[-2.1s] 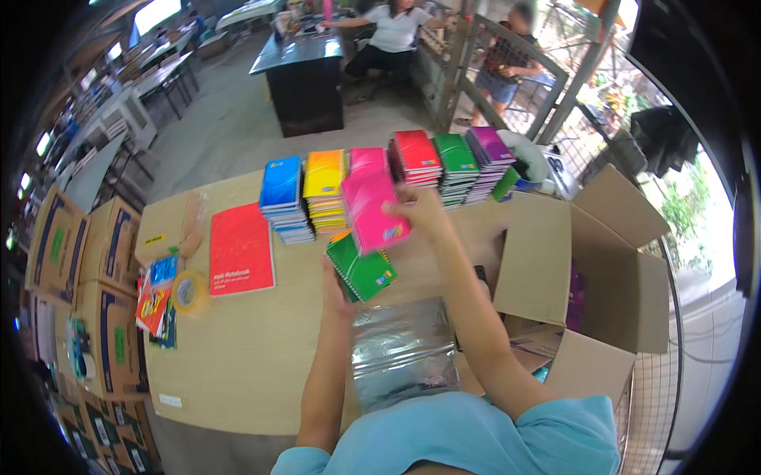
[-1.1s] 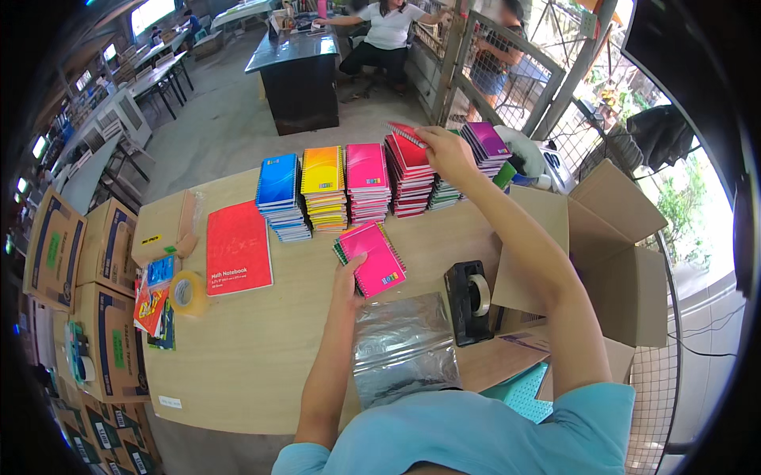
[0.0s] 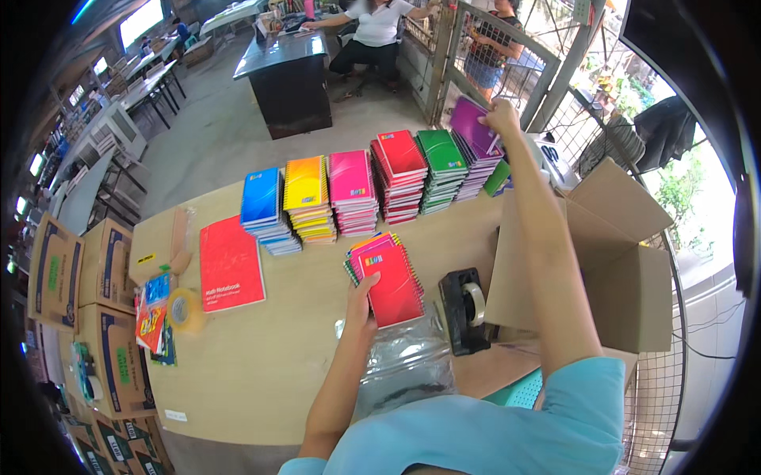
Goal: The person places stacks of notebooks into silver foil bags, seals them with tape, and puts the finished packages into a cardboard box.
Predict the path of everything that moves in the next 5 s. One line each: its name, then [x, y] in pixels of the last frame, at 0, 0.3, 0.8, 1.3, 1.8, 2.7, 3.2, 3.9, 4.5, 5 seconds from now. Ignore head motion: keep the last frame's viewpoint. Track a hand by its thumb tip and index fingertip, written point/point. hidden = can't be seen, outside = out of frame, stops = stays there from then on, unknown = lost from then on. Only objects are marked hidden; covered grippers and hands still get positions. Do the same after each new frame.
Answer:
bundle of small spiral notebooks: [385, 279] [388, 329] [414, 434] [397, 360] [392, 353] [403, 371] [389, 364] stops
red spiral notebook: [391, 284] [376, 338] hidden hidden hidden hidden hidden hidden hidden hidden
purple spiral notebook: [473, 126] [416, 350] hidden hidden hidden hidden hidden hidden hidden hidden
shiny clear plastic wrapper: [404, 362] [404, 362] [404, 362] [404, 362] [404, 362] [404, 362] [404, 362] [392, 367] [388, 365] [391, 379]
left hand: [375, 275]/[379, 263] [365, 306]/[382, 296] [394, 446]/[410, 424] [402, 383]/[375, 337] [399, 367]/[378, 336] [365, 398]/[340, 355] [364, 399]/[335, 353] [380, 423]/[376, 416] [387, 417]/[383, 412] [376, 411]/[377, 394]
right hand: [480, 120]/[486, 110] [411, 315]/[385, 306] [429, 395]/[405, 395] [400, 383]/[413, 334] [386, 368]/[407, 330] [392, 370]/[394, 339] [375, 370]/[378, 342] [414, 419]/[416, 409] [414, 401]/[415, 397] [430, 397]/[431, 394]

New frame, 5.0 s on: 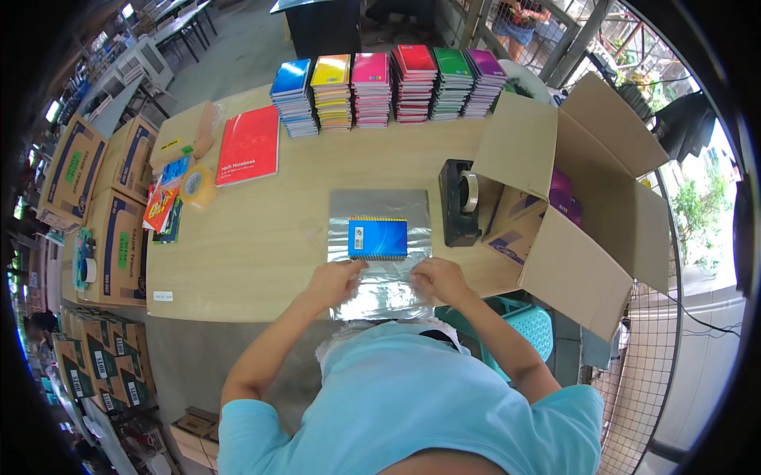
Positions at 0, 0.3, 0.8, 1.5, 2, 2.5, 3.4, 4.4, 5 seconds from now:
left hand: [359, 284]/[363, 265] [334, 228]/[335, 222] [328, 251]/[299, 221] [396, 276]/[395, 245] [396, 293]/[395, 262] [394, 289]/[394, 261] [395, 282]/[388, 251] [393, 274]/[386, 246] [392, 269]/[376, 241]
right hand: [415, 278]/[417, 277] [415, 230]/[419, 225] [415, 226]/[419, 223] [369, 209]/[390, 219] [385, 204]/[393, 204] [389, 197]/[392, 194] [376, 205]/[376, 198] [379, 218]/[367, 215] [379, 244]/[373, 241]

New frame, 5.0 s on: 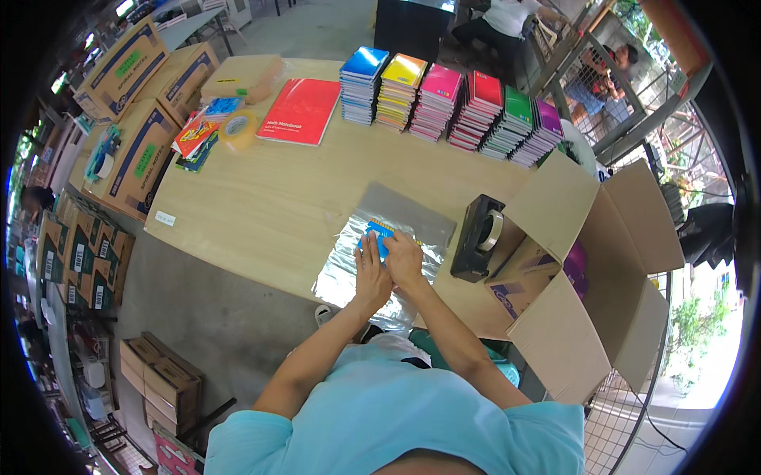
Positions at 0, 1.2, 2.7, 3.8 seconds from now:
left hand: [392, 277]/[388, 245] [371, 261]/[381, 247] [372, 268]/[388, 248] [362, 277]/[356, 243]
right hand: [390, 249]/[386, 244] [398, 285]/[400, 265] [393, 269]/[433, 242] [418, 287]/[414, 260]

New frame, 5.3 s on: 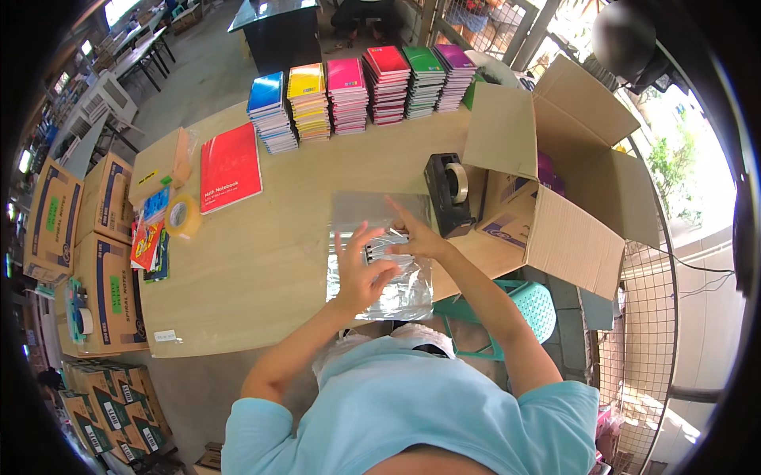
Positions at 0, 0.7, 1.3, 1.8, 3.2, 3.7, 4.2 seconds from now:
shiny clear plastic wrapper: [385, 248] [385, 251] [389, 245] [391, 251] [400, 241] [388, 261] [387, 258]
left hand: [396, 281]/[392, 253] [393, 258]/[376, 237] [393, 258]/[381, 231] [392, 261]/[388, 256] [380, 278]/[372, 233] [360, 267]/[367, 231] [398, 278]/[375, 238]
right hand: [390, 254]/[388, 198] [388, 253]/[384, 202] [396, 253]/[389, 241] [467, 208]/[468, 211] [413, 264]/[400, 238] [415, 270]/[409, 238] [389, 286]/[395, 232]

